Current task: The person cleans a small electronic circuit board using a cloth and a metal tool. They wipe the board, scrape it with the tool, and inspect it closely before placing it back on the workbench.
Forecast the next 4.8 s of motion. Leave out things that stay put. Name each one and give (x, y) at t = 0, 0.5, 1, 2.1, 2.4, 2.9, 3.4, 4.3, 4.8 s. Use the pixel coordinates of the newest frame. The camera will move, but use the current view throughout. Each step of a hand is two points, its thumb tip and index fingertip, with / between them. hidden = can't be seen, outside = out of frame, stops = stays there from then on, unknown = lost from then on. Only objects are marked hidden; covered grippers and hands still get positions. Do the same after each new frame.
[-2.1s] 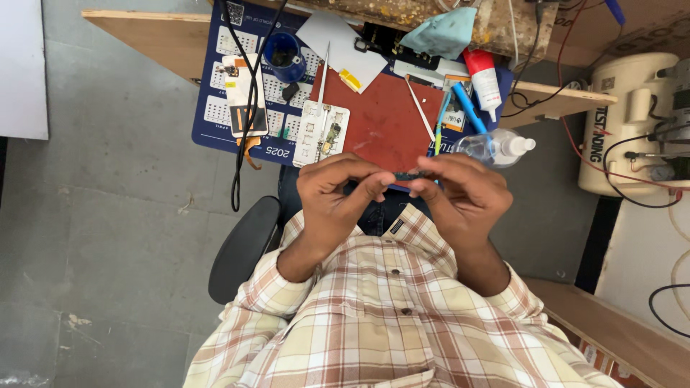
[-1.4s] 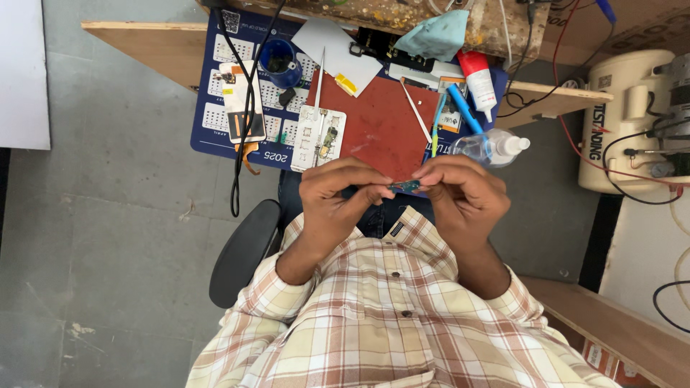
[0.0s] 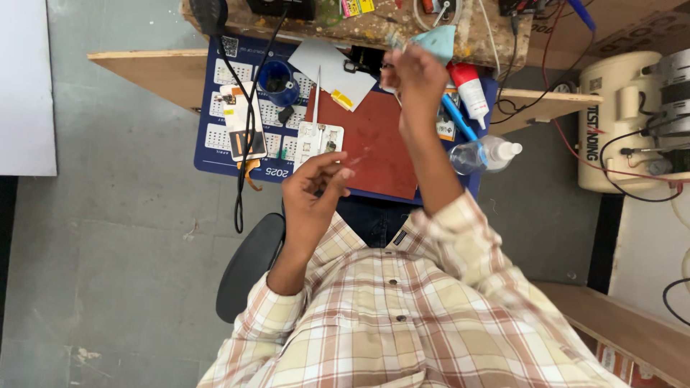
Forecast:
narrow green circuit board: (329, 148) (329, 148) (329, 148) (329, 148) (329, 148) (341, 147) (386, 162) (432, 172) (412, 174)
left hand: (347, 171)/(344, 152) (305, 149)/(301, 139) (304, 143)/(298, 138) (248, 125)/(230, 109) (279, 135)/(266, 130) (337, 159)/(334, 161) (375, 165)/(380, 166) (401, 203)/(410, 208) (391, 206)/(395, 205)
right hand: (393, 58)/(399, 48) (401, 151)/(394, 165) (402, 168)/(397, 180) (399, 170)/(394, 182) (406, 167)/(396, 181) (402, 170)/(393, 182) (403, 175)/(405, 154) (444, 194)/(459, 180) (436, 196)/(453, 190)

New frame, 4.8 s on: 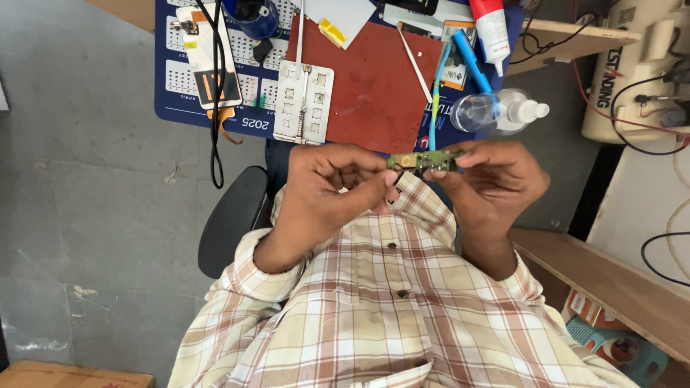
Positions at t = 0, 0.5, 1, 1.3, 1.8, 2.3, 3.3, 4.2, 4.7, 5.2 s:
narrow green circuit board: (423, 161) (409, 151) (368, 90) (349, 91) stops
white metal circuit board holder: (303, 102) (303, 102) (301, 87) (304, 89) (304, 92) (322, 95) stops
long silver tweezers: (415, 65) (415, 65) (415, 65) (415, 65) (415, 65) (415, 65) (402, 50) (385, 102) (350, 111) (340, 113)
left hand: (388, 179)/(392, 176) (375, 173)/(375, 174) (303, 92)/(296, 92) (307, 93)/(301, 94) (311, 94)/(303, 101) (313, 83)/(304, 93) (283, 63)/(274, 62) (326, 86)/(316, 82) stops
right hand: (443, 165)/(464, 158) (427, 154)/(446, 130) (374, 96)/(379, 78) (358, 100)/(363, 83) (395, 91)/(394, 73) (407, 105)/(413, 81) (424, 71)/(427, 69) (400, 127)/(398, 111) (368, 124)/(366, 115) (360, 126)/(354, 115)

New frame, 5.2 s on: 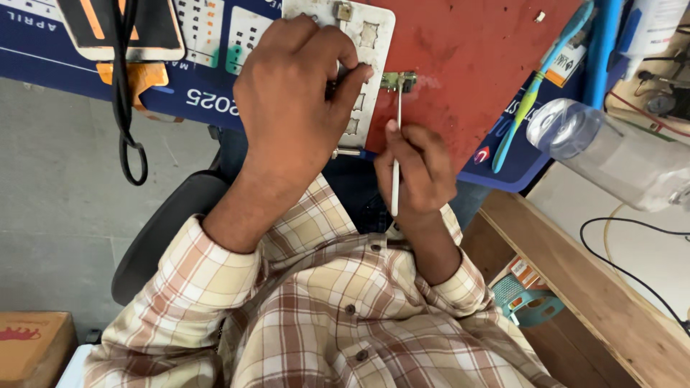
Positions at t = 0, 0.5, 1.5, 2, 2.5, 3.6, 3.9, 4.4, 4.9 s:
long silver tweezers: (397, 151) (426, 167) (431, 208) (434, 203) (543, 130) (589, 117) stops
flat metal scraper blade: hidden hidden hidden hidden hidden hidden outside (353, 8) outside
left hand: (365, 69)/(344, 65) (364, 68)/(341, 66) (367, 72)/(341, 71) (368, 72)/(343, 71) (366, 67)/(338, 67) outside outside outside outside
right hand: (400, 138)/(399, 128) (418, 145)/(423, 132) (419, 150)/(421, 149) (415, 137)/(419, 135) (519, 74)/(535, 53) outside outside (381, 33)/(380, 20) (372, 36)/(363, 19)

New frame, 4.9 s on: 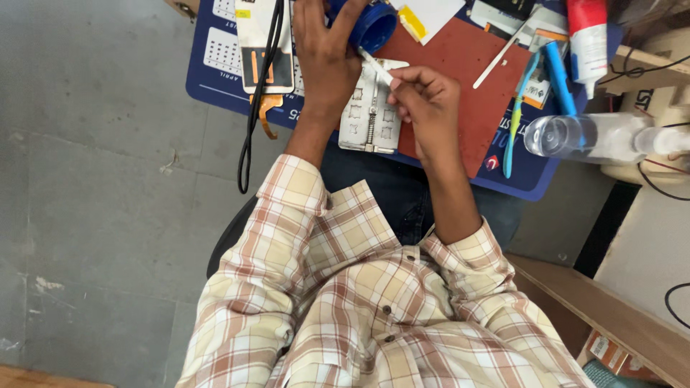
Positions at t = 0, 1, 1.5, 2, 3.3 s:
blue plastic cup: (368, 24) (363, 38) hidden hidden hidden
flat metal scraper blade: (377, 68) (415, 135) (421, 139) (419, 143) (434, 105)
left hand: (345, 38)/outside (382, 44)/(340, 19) (403, 109)/(356, 42) (403, 108)/(352, 50) (392, 103)/(342, 52)
right hand: (397, 85)/(392, 77) (415, 151)/(419, 163) (420, 154)/(426, 167) (417, 157)/(424, 171) (452, 82)/(449, 87)

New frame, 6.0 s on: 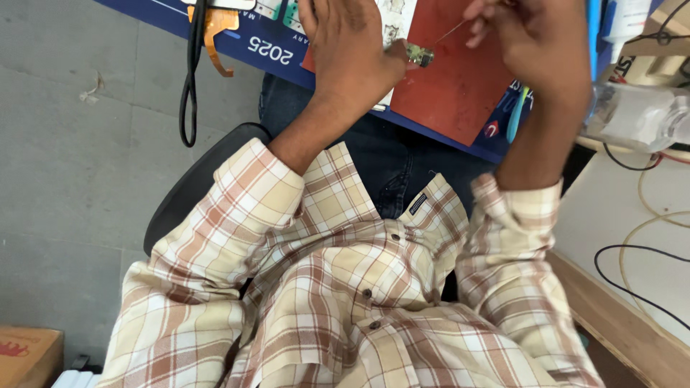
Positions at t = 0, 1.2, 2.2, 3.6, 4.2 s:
flat metal scraper blade: (451, 31) (445, 76) (432, 85) (424, 81) (436, 77)
right hand: (501, 12)/(482, 10) (467, 96)/(463, 83) (423, 108)/(429, 112) (421, 104)/(422, 96) (434, 98)/(438, 100)

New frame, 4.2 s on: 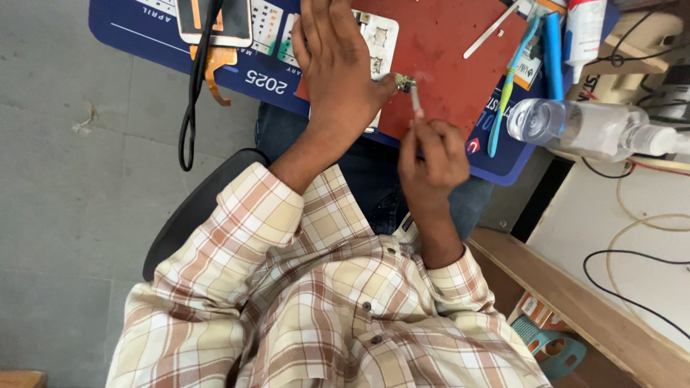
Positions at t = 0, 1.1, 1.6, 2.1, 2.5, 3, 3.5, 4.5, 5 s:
white metal circuit board holder: (372, 56) (372, 56) (372, 56) (372, 56) (372, 56) (372, 56) (372, 56) (361, 80) (358, 69)
flat metal scraper blade: (415, 101) (423, 96) (440, 87) (459, 61) (492, 110) (531, 168) (512, 158) (477, 139) (475, 120)
light blue cloth: hidden hidden hidden hidden outside (523, 123) (421, 153) (510, 45) (510, 45)
left hand: (393, 75)/outside (390, 74)/outside (349, 87)/(347, 5) (383, 107)/(374, 38) outside (502, 131)/(545, 121) (428, 138)/(432, 139) (372, 122)/(402, 65) (388, 106)/(404, 77)
right hand: (415, 120)/(418, 122) (431, 113)/(433, 108) (446, 109)/(452, 90) (479, 87)/(538, 43) (616, 168)/(600, 50) (532, 184)/(505, 119) (459, 210)/(414, 150) (476, 163)/(477, 155) (484, 144)/(489, 142)

